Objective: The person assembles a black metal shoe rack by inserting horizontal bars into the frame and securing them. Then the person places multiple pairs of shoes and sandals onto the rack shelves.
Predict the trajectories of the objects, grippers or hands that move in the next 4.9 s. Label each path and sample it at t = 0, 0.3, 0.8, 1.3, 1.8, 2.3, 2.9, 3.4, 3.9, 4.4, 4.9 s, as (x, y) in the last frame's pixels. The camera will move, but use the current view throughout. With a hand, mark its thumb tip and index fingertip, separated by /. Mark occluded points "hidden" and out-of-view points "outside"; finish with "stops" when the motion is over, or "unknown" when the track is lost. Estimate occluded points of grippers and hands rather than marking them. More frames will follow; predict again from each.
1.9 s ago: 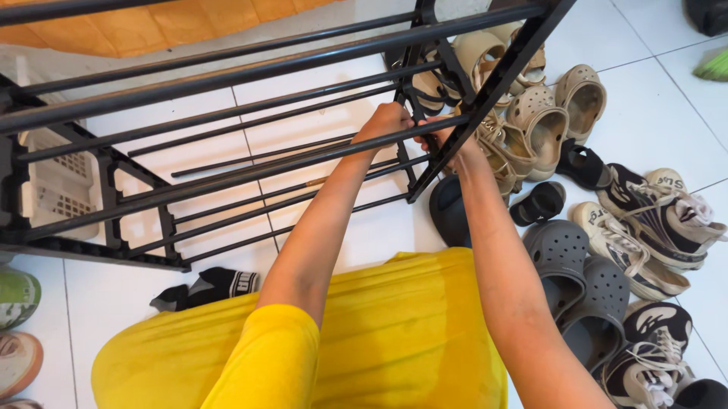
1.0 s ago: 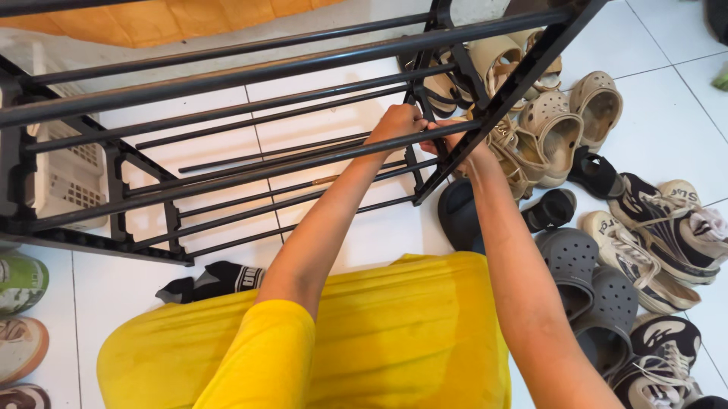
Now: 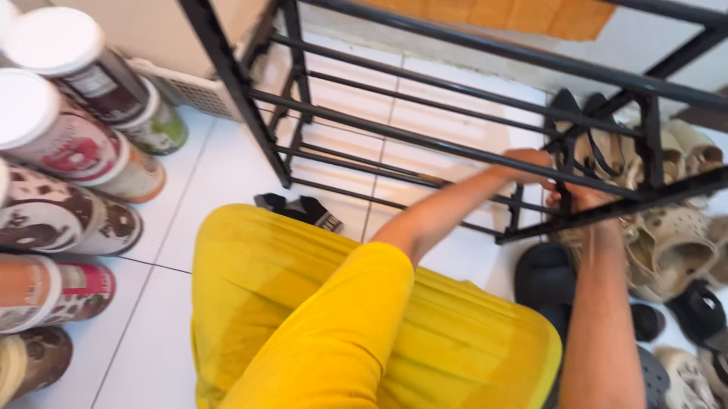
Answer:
black metal shoe rack: (438, 125) (452, 126) (432, 128) (423, 114) (475, 168) (538, 182) (537, 172) (532, 120) (519, 129) (462, 147) (434, 132)
left hand: (554, 180)/(542, 173) (522, 187)/(524, 171) (247, 120)/(254, 99) (302, 174)/(298, 159) (353, 214)/(335, 192) (380, 203)/(393, 193) (497, 310)/(498, 273) outside outside (267, 107)/(277, 107) (229, 115)/(237, 107)
right hand: (564, 177)/(557, 170) (623, 206)/(584, 196) (562, 233)/(579, 231) (505, 198)/(513, 182) (436, 283)/(449, 289) (500, 304)/(519, 303) (591, 268)/(619, 249) (461, 277)/(476, 279) (498, 283)/(508, 281) (584, 261)/(592, 263) (336, 172)/(333, 156)

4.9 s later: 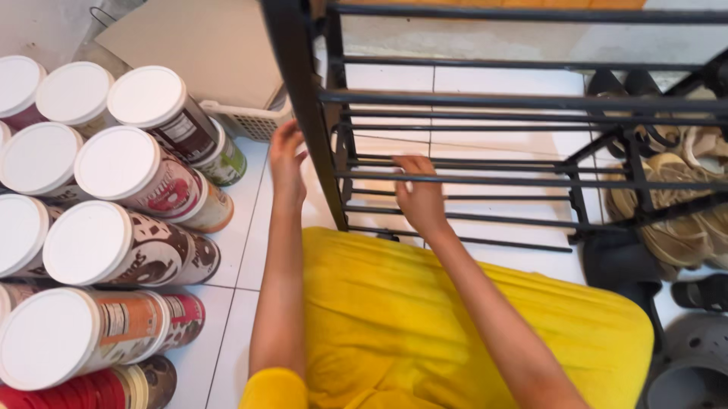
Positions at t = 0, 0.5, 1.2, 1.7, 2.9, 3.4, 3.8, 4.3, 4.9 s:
black metal shoe rack: (489, 125) (494, 123) (494, 129) (496, 125) (489, 133) (469, 130) (462, 129) (492, 136) (488, 138)
left hand: (295, 132)/(298, 124) (353, 120)/(356, 121) (360, 123)/(358, 126) (358, 123)/(358, 128) (320, 114)/(324, 111) (389, 200)/(390, 201) (562, 246)/(575, 239) (627, 226)/(617, 226) (633, 221)/(623, 223)
right hand: (399, 173)/(396, 158) (365, 116)/(358, 109) (374, 112)/(364, 116) (374, 120)/(372, 123) (531, 258)/(549, 251) (568, 244)/(592, 240) (609, 236)/(632, 222) (634, 229)/(628, 218) (637, 227)/(630, 216)

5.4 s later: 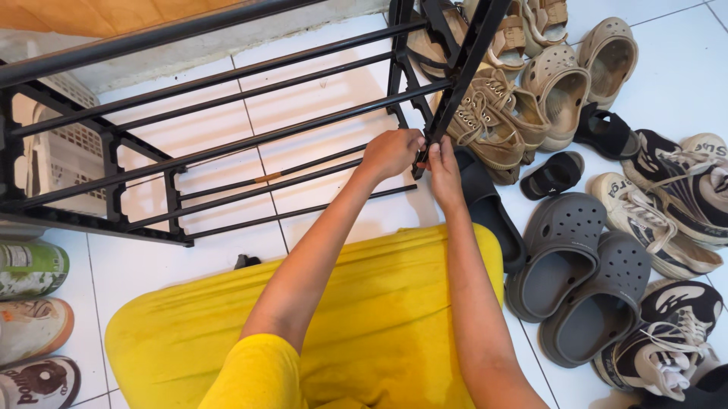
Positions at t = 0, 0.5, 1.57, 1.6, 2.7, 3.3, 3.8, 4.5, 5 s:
black metal shoe rack: (250, 123) (251, 123) (249, 124) (249, 124) (264, 132) (271, 135) stops
left hand: (420, 137)/(418, 144) (420, 139)/(418, 148) (422, 137)/(418, 145) (422, 137)/(418, 146) (403, 197)/(406, 182) (409, 180)/(416, 175) (407, 180)/(416, 173) (416, 169)/(418, 166) (422, 164)/(414, 169)
right hand: (434, 142)/(425, 135) (434, 143)/(425, 137) (432, 143)/(423, 136) (431, 143)/(423, 136) (422, 173)/(430, 160) (425, 166)/(427, 160) (425, 165)/(426, 156) (427, 165)/(428, 152) (428, 165)/(430, 151)

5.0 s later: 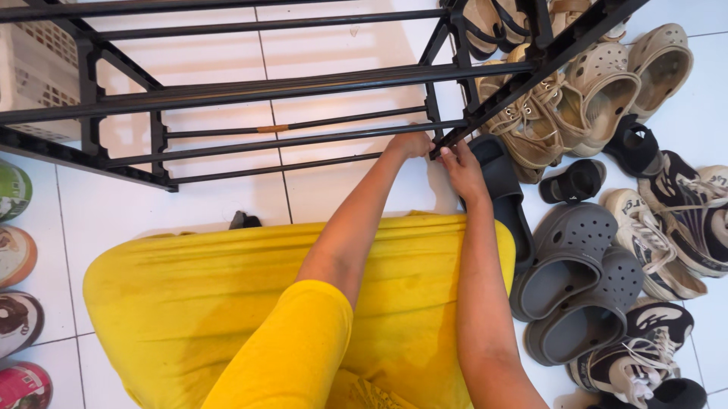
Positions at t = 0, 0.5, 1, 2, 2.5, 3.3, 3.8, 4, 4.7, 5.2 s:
black metal shoe rack: (282, 86) (281, 88) (286, 86) (293, 79) (293, 79) (272, 75) (276, 69) (278, 75) (274, 85) (283, 72)
left hand: (433, 147)/(423, 151) (428, 151)/(420, 156) (433, 149)/(422, 154) (208, 176)/(216, 168) (159, 185)/(139, 195) (189, 169)/(177, 168) (182, 174)/(177, 170) (191, 171)/(180, 171) (187, 173)/(189, 173) (149, 150)/(158, 155)
right hand: (444, 150)/(448, 135) (441, 149)/(444, 137) (441, 148)/(442, 140) (438, 143)/(440, 160) (394, 162)/(398, 154) (202, 183)/(202, 178) (191, 184)/(201, 181) (195, 182)/(201, 179) (193, 189)/(195, 186) (442, 166)/(434, 166)

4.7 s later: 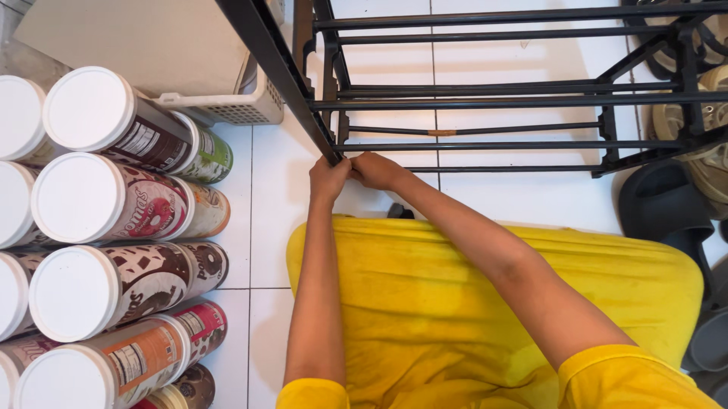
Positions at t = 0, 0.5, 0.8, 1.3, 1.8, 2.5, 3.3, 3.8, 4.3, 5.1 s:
black metal shoe rack: (483, 85) (456, 75) (463, 77) (457, 71) (473, 82) (480, 66) (475, 79) (445, 79) (454, 75) (473, 69)
left hand: (346, 161)/(344, 162) (306, 139)/(312, 144) (309, 130)/(322, 136) (307, 128)/(323, 134) (325, 137)/(333, 128) (334, 139)/(331, 132) (339, 138)/(340, 136) (333, 136)/(333, 135) (337, 134)/(338, 133) (270, 133)/(294, 123)
right hand: (347, 176)/(347, 174) (592, 179)/(579, 179) (617, 153)/(600, 146) (601, 158)/(599, 154) (614, 132)/(600, 125) (406, 141)/(416, 139) (406, 142)/(417, 139) (406, 133)/(422, 136) (407, 133)/(418, 126) (659, 165)/(654, 157)

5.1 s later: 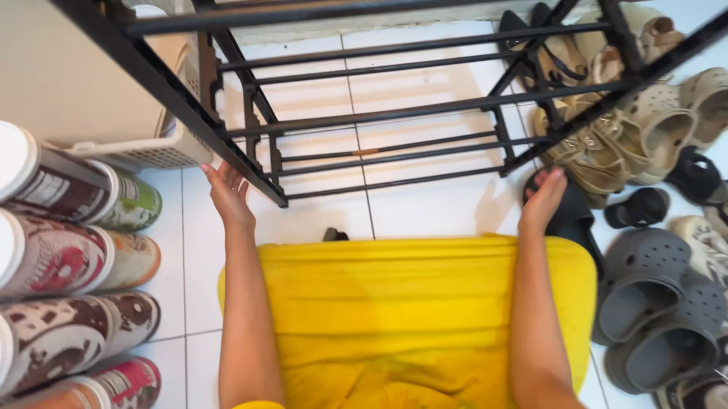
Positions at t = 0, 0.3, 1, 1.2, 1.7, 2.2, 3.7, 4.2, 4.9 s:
black metal shoe rack: (392, 100) (392, 97) (380, 97) (385, 85) (404, 105) (398, 85) (402, 57) outside outside
left hand: (207, 168)/(234, 157) (229, 170)/(253, 155) (235, 168)/(233, 154) (229, 161)/(223, 144) (202, 121)/(210, 99) (121, 72)/(196, 83) (206, 104)/(194, 85) (195, 38)/(178, 22) (196, 27)/(177, 9)
right hand: (555, 171)/(553, 165) (549, 152)/(544, 143) (547, 146)/(572, 115) (567, 130)/(579, 107) (647, 82)/(641, 64) (720, 43)/(627, 27) (642, 39)/(613, 42) outside outside

